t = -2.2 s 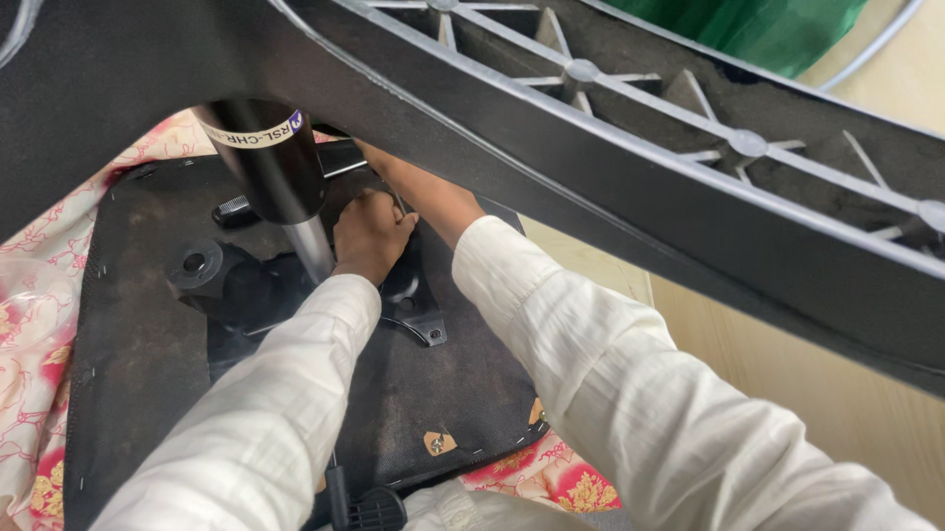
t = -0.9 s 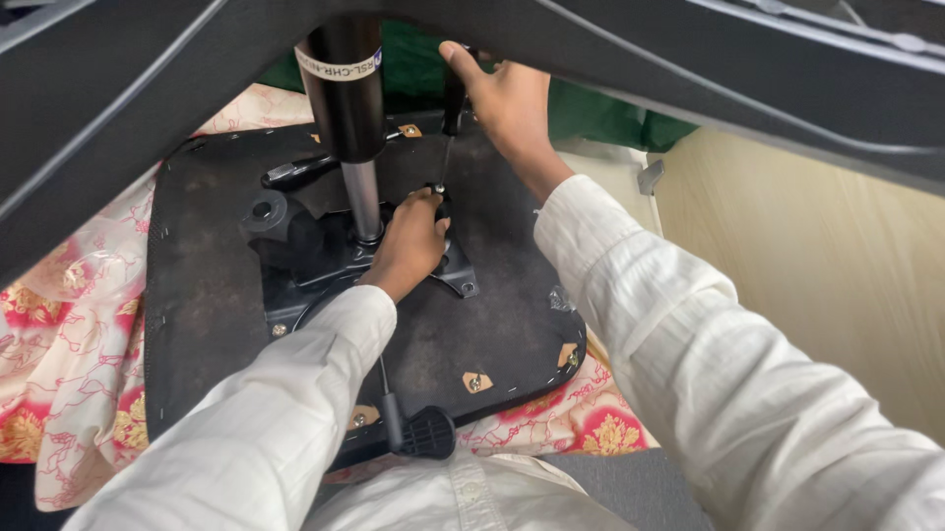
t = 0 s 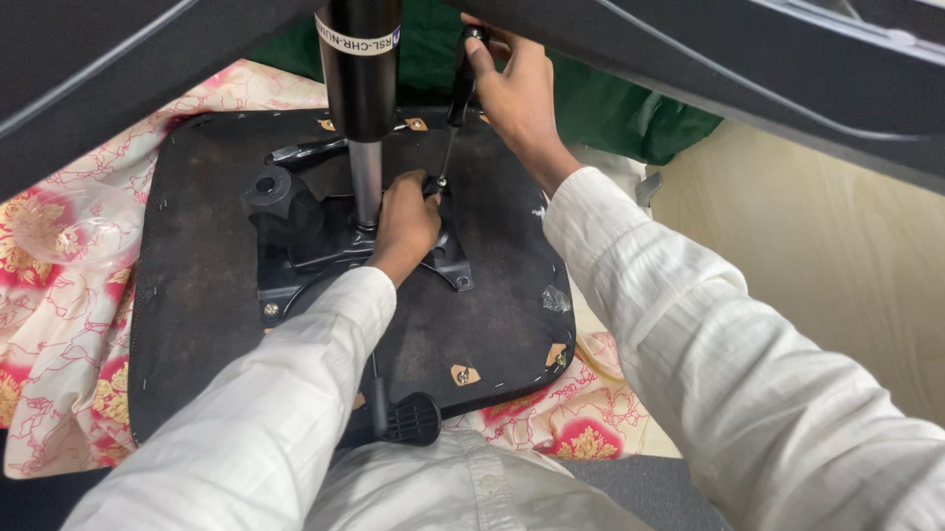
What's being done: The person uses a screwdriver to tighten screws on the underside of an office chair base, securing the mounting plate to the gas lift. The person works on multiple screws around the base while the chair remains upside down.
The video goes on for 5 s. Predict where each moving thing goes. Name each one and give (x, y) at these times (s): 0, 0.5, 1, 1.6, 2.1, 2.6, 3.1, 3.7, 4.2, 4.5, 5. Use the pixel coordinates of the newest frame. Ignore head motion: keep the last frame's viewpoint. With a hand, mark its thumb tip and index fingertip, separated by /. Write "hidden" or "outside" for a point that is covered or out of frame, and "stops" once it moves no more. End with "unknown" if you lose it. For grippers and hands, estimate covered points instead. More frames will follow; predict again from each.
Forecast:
black-handled screwdriver: (459, 106) (455, 114) (458, 118) (450, 120) (450, 123) (452, 115) (458, 110) (457, 112) (454, 109) stops
left hand: (435, 199)/(420, 176) (439, 190)/(439, 175) (444, 193)/(435, 173) (445, 194)/(438, 167) (446, 194)/(434, 166) (439, 198)/(431, 163) (426, 188)/(426, 157) (432, 202)/(437, 177) (424, 207)/(439, 174) (422, 208)/(440, 175) (433, 196)/(432, 166)
right hand: (466, 47)/(474, 22) (449, 56)/(474, 70) (450, 65)/(486, 114) (436, 66)/(468, 106) (438, 67)/(467, 107) (445, 64)/(468, 76) (449, 57)/(474, 49) (440, 66)/(463, 37) (436, 65)/(458, 36) (429, 65)/(445, 27) (433, 56)/(445, 24)

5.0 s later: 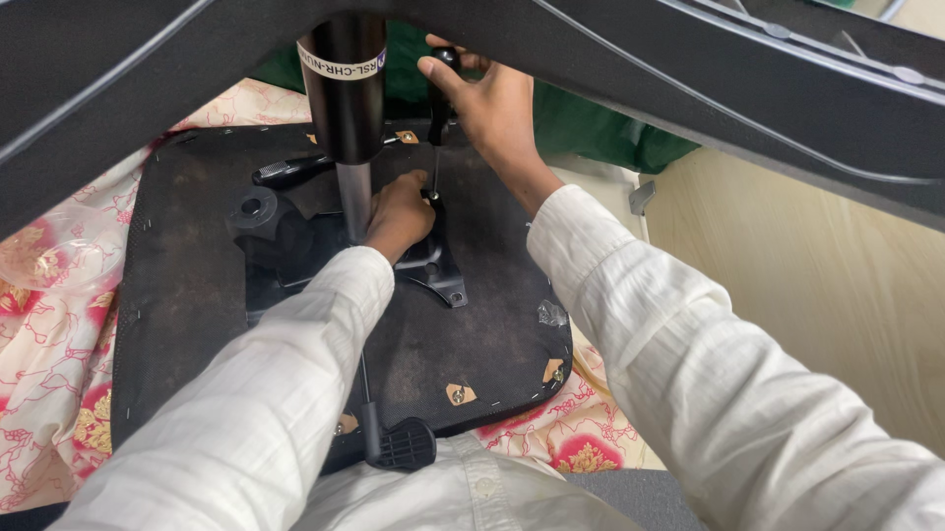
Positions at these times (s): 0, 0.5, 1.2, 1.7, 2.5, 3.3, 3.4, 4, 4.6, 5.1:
left hand: (424, 207)/(423, 176) (430, 203)/(428, 179) (433, 199)/(426, 177) (435, 192)/(428, 176) (442, 202)/(428, 178) (413, 268)/(413, 235) (406, 269)/(416, 251) (407, 262)/(415, 256) stops
right hand: (425, 66)/(436, 33) (420, 65)/(435, 39) (451, 55)/(454, 32) (463, 54)/(486, 52) (451, 46)/(477, 44) (444, 59)/(463, 40) (437, 68)/(454, 44) (451, 66)/(461, 38) (468, 81)/(472, 54) (466, 77)/(477, 46)

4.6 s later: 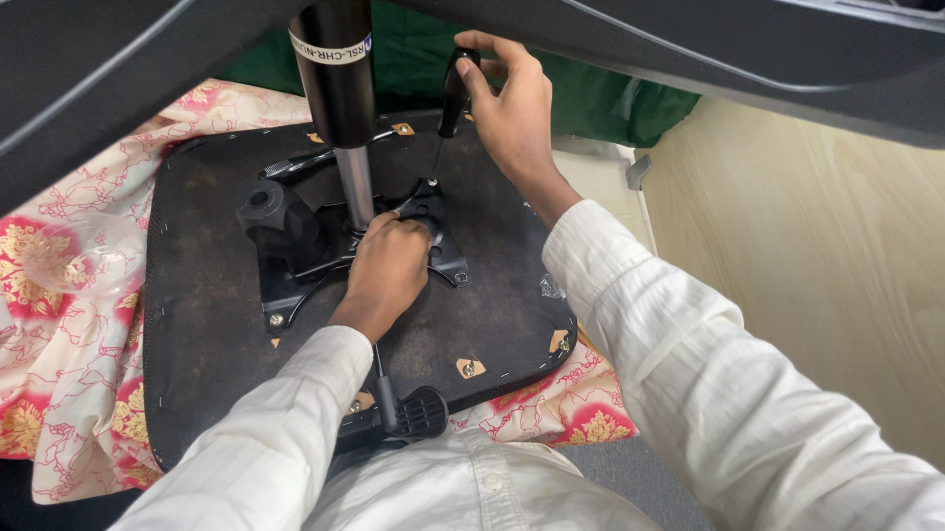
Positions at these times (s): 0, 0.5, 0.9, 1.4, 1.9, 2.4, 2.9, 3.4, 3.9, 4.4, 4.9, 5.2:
right hand: (461, 66)/(463, 41) (459, 63)/(468, 33) (446, 55)/(457, 28) (434, 56)/(447, 31) (448, 53)/(459, 28) (447, 53)/(453, 21) (450, 50)/(454, 20) (445, 52)/(451, 28) (444, 58)/(458, 38) (448, 52)/(454, 35) (443, 53)/(463, 30) (452, 59)/(475, 38)

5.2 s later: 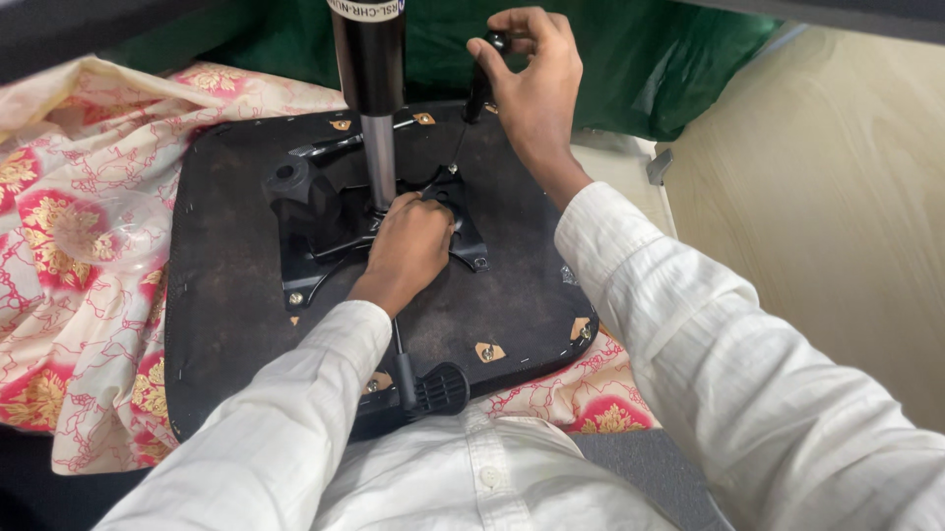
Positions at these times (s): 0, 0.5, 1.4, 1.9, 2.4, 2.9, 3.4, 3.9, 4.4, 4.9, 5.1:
left hand: (447, 226)/(448, 230) (449, 229)/(448, 233) (445, 229)/(445, 232) (457, 242)/(454, 217) (457, 245)/(455, 196) (457, 238)/(458, 211) (450, 225)/(451, 227) (445, 227)/(448, 226) (454, 240)/(454, 214) stops
right hand: (477, 48)/(500, 27) (487, 47)/(507, 29) (477, 37)/(485, 0) (484, 43)/(497, 10) (489, 42)/(500, 16) (472, 39)/(477, 8) (481, 42)/(497, 14) (476, 45)/(491, 18) (484, 43)/(504, 29) (481, 53)/(496, 16) (492, 40)/(502, 9)

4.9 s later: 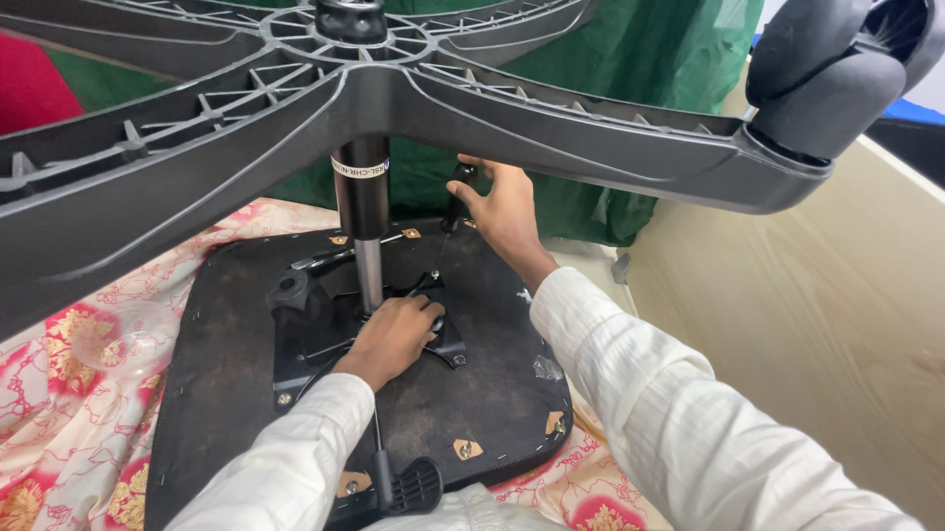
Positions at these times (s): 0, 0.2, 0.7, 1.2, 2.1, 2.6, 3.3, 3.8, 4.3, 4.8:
black-handled screwdriver: (452, 217) (452, 218) (460, 217) (448, 218) (439, 216) (436, 219) (430, 217) (439, 216) stops
left hand: (430, 338)/(436, 313) (433, 337)/(436, 315) (450, 350)/(438, 328) (439, 340)/(438, 332) (436, 341)/(432, 338) (439, 330)/(427, 329) stops
right hand: (452, 185)/(463, 159) (460, 177)/(467, 155) (469, 179)/(479, 161) (450, 173)/(456, 157) (439, 175)/(449, 153) (428, 182)/(438, 160) (425, 175)/(423, 158) (434, 173)/(443, 159) (461, 167)/(466, 160) (463, 171)/(464, 151)

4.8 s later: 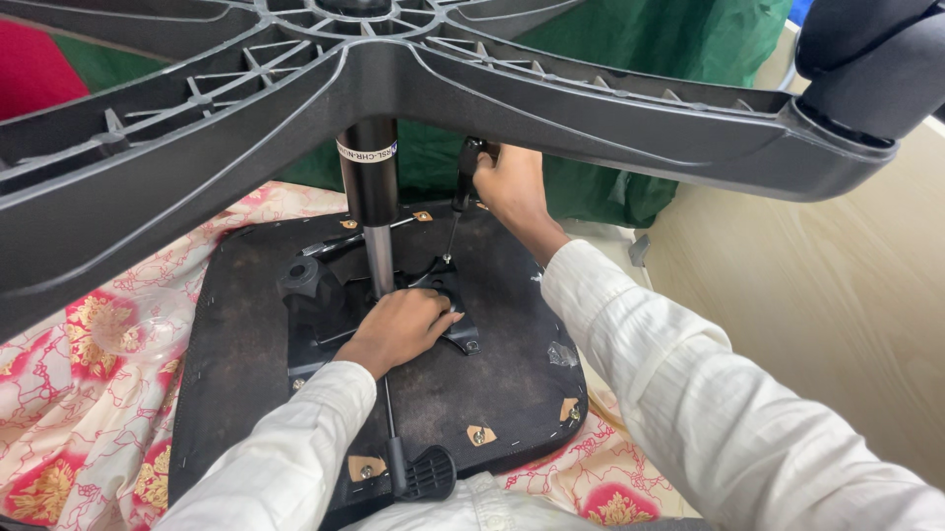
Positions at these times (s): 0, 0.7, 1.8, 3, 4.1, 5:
right hand: (478, 152)/(480, 131) (457, 151)/(471, 135) (469, 148)/(480, 135) (470, 147)/(486, 130) (469, 147)/(475, 128) (448, 155)/(459, 136)

